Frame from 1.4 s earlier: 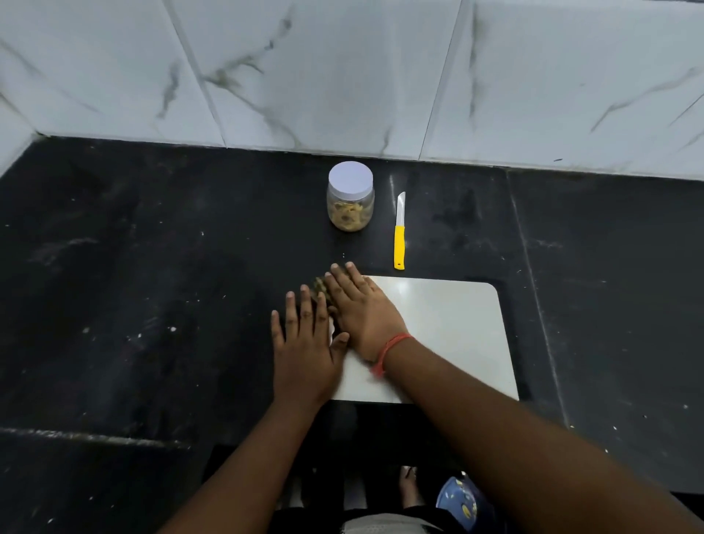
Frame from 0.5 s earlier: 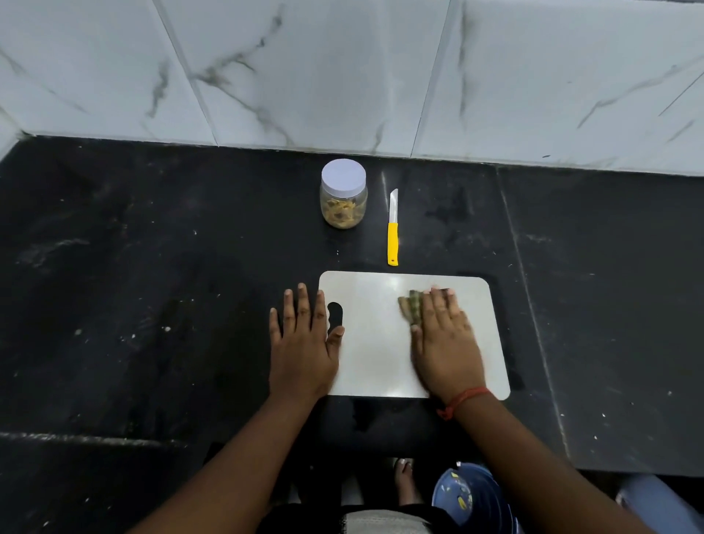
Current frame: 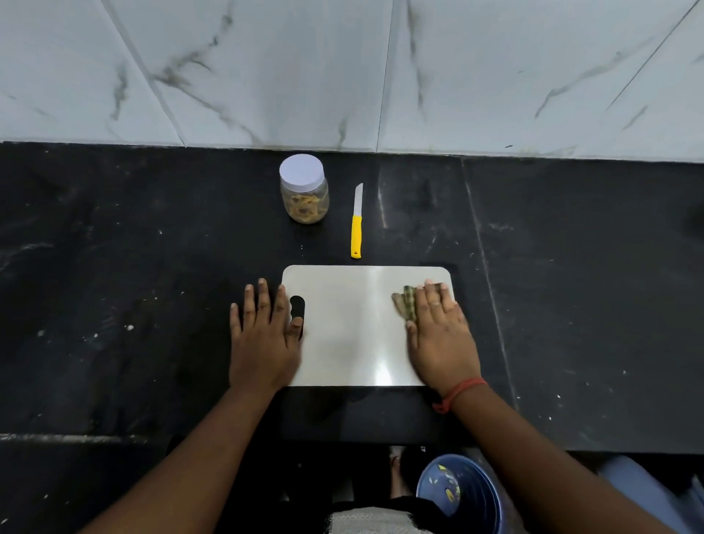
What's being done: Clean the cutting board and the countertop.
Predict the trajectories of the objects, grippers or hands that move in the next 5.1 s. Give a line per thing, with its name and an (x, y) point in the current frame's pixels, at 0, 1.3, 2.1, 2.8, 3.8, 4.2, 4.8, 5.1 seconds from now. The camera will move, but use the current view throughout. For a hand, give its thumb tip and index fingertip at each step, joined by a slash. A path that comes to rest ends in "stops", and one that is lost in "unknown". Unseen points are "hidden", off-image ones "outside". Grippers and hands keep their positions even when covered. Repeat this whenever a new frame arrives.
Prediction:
green checkered cloth: (417, 305) (293, 284) (348, 290) (406, 299) (419, 236) (411, 172) (408, 172) (412, 189)
left hand: (294, 317)/(278, 289) (278, 313)/(259, 287) (280, 312)/(259, 285) (281, 313)/(258, 288) (375, 257)/(362, 230) (395, 224)/(381, 197) (390, 222)/(378, 195) (385, 240)/(372, 211)
right hand: (417, 321)/(423, 288) (299, 293)/(297, 264) (346, 306)/(352, 274) (402, 315)/(406, 283) (427, 215)/(429, 214) (419, 158)/(417, 153) (420, 174)/(432, 152) (431, 187)/(422, 163)

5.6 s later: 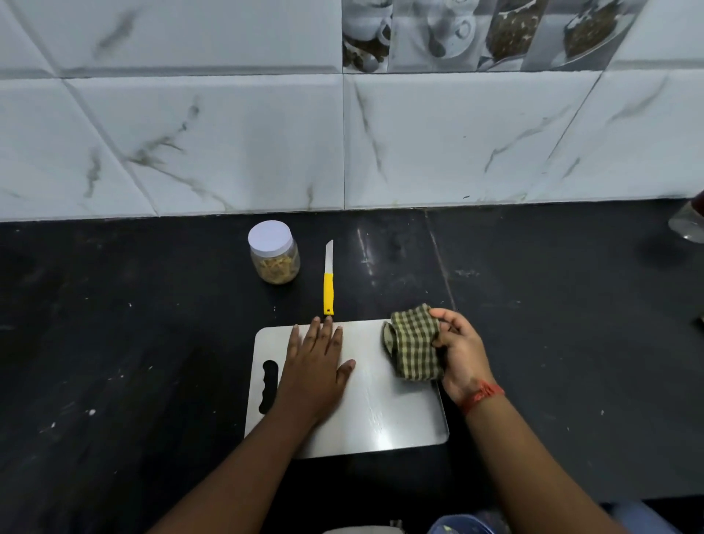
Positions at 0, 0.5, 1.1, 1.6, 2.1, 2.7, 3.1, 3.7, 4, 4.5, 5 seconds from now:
steel cutting board: (344, 385) (346, 385) (289, 400) (135, 418) (128, 417) (117, 409) stops
green checkered cloth: (414, 344) (413, 374) (363, 379) (207, 372) (207, 374) (301, 396) (277, 393) (260, 421) (253, 421) (234, 439) (245, 394)
left hand: (348, 361)/(334, 336) (285, 359)/(257, 343) (194, 374)/(205, 362) (13, 431)/(19, 417) (16, 403)/(19, 386) (248, 402)/(240, 371) (234, 408)/(220, 379) (226, 384)/(204, 352) (216, 388)/(206, 359) (194, 410)/(192, 375) (200, 418)/(190, 383)
right hand: (437, 349)/(427, 315) (437, 368)/(435, 342) (381, 367)/(380, 349) (220, 354)/(214, 339) (225, 359)/(214, 335) (321, 397)/(321, 365) (279, 437)/(261, 396) (268, 462)/(239, 428) (256, 466)/(234, 428) (230, 493)/(208, 455) (241, 438)/(226, 400)

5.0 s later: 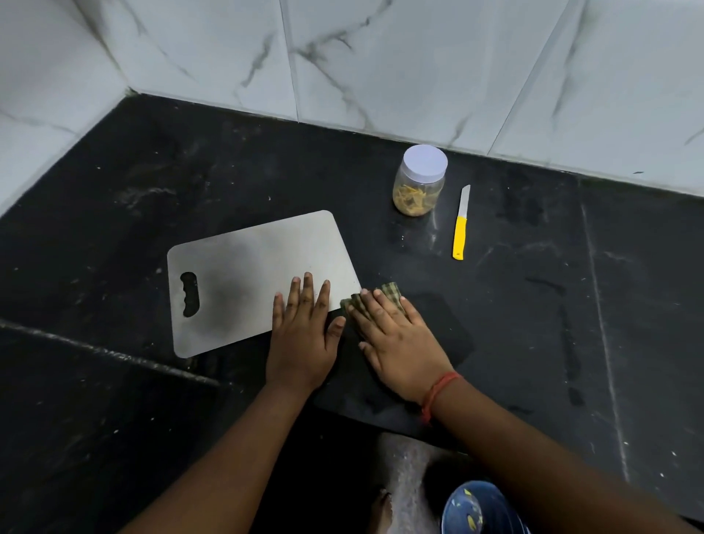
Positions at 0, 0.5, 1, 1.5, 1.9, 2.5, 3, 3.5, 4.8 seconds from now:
green checkered cloth: (374, 306) (378, 258) (390, 290) (369, 348) (430, 363) (496, 377) (555, 380) (580, 380) (427, 261)
left hand: (338, 313)/(324, 282) (345, 317)/(331, 284) (344, 317)/(330, 285) (344, 317)/(331, 286) (373, 343)/(359, 308) (431, 357)/(415, 317) (462, 365)/(446, 324) (460, 364)/(445, 325) (412, 314)/(407, 277)
right hand: (364, 344)/(355, 307) (373, 282)/(364, 253) (382, 317)/(376, 284) (351, 392)/(344, 351) (414, 400)/(411, 355) (471, 404)/(479, 365) (535, 405)/(543, 367) (555, 403)/(564, 365) (407, 282)/(412, 254)

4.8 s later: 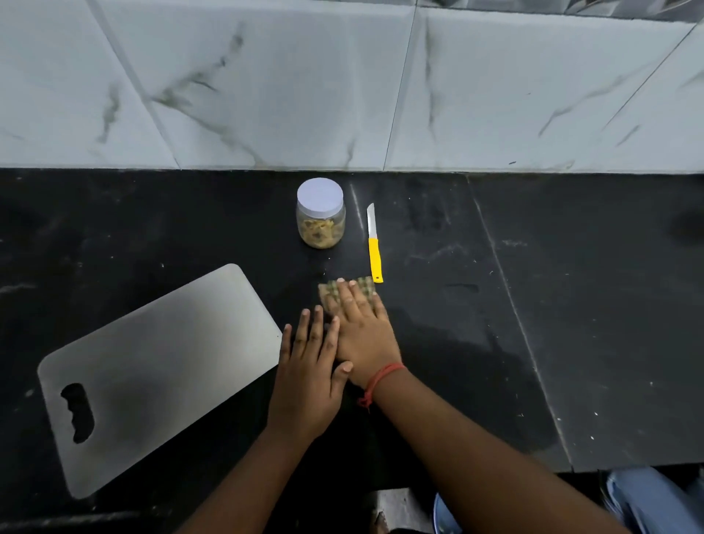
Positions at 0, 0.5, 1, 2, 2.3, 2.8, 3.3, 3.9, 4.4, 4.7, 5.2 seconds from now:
green checkered cloth: (348, 295) (372, 297) (408, 289) (488, 336) (498, 349) (526, 370) (531, 386) (524, 389) (527, 397) (517, 391) (462, 255)
left hand: (344, 357)/(331, 318) (345, 337)/(330, 305) (384, 310)/(366, 280) (434, 309)/(410, 283) (434, 308)/(409, 282) (434, 309)/(410, 281) (431, 310)/(410, 279) (454, 323)/(433, 288) (449, 326)/(427, 292) (444, 317)/(419, 284) (429, 285)/(406, 258)
right hand: (332, 323)/(332, 291) (363, 324)/(358, 295) (403, 316)/(396, 286) (487, 367)/(479, 328) (502, 387)/(490, 347) (524, 409)/(513, 365) (526, 427)/(515, 382) (520, 425)/(514, 382) (546, 395)/(560, 362) (531, 381)/(545, 345) (467, 237)/(468, 230)

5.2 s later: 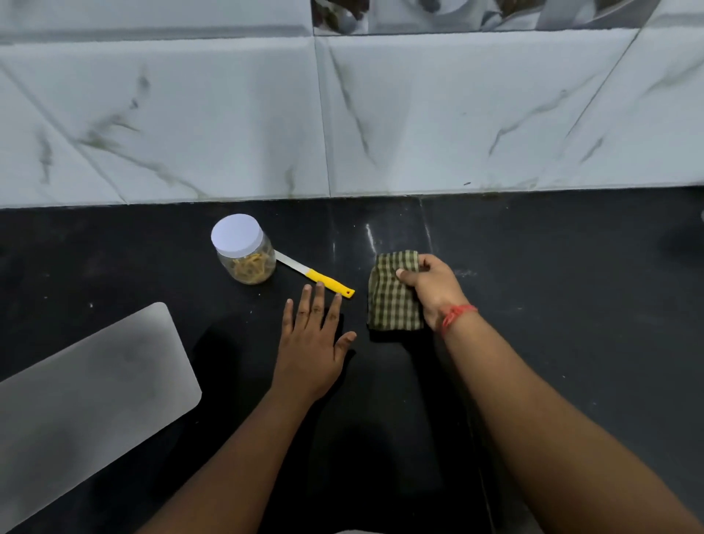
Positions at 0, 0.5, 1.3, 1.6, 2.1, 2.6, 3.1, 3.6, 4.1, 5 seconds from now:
steel cutting board: (66, 413) (66, 413) (66, 413) (66, 413) (66, 413) (77, 416) (72, 417) (129, 393) (303, 395) (333, 408)
green checkered cloth: (395, 292) (372, 219) stops
left hand: (350, 328)/(334, 295) (355, 258)/(341, 237) (318, 325)/(301, 295) (263, 364)/(245, 327) (44, 445)/(33, 408) outside outside outside/(9, 397) (202, 371)/(212, 359) (237, 368)/(225, 372)
right hand: (396, 274)/(399, 266) (384, 203)/(387, 195) (357, 290)/(366, 266) (297, 340)/(310, 307) (153, 387)/(179, 355) (154, 363)/(172, 344) (182, 344)/(198, 328) (221, 334)/(226, 347) (397, 376)/(403, 379) (421, 382)/(422, 382)

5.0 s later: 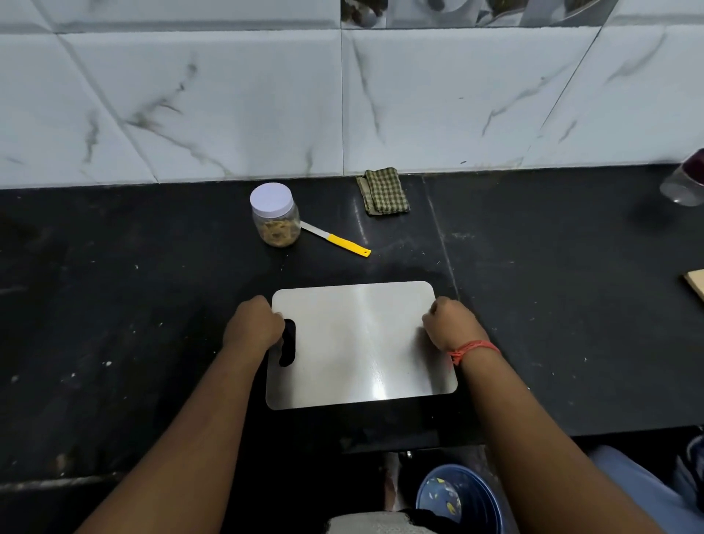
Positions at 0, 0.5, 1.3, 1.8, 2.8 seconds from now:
yellow-handled knife: (334, 239) (334, 239) (333, 237) (348, 229) (362, 266)
clear jar with lavender lid: (275, 216) (275, 216) (276, 213) (291, 214) (352, 281)
left hand: (274, 312)/(263, 317) (293, 306)/(275, 292) (297, 232)/(250, 205) (313, 233)/(270, 203) (362, 309)/(348, 268)
right hand: (433, 316)/(433, 318) (386, 302)/(393, 289) (339, 244)/(349, 232) (355, 236)/(361, 236) (388, 265)/(379, 255)

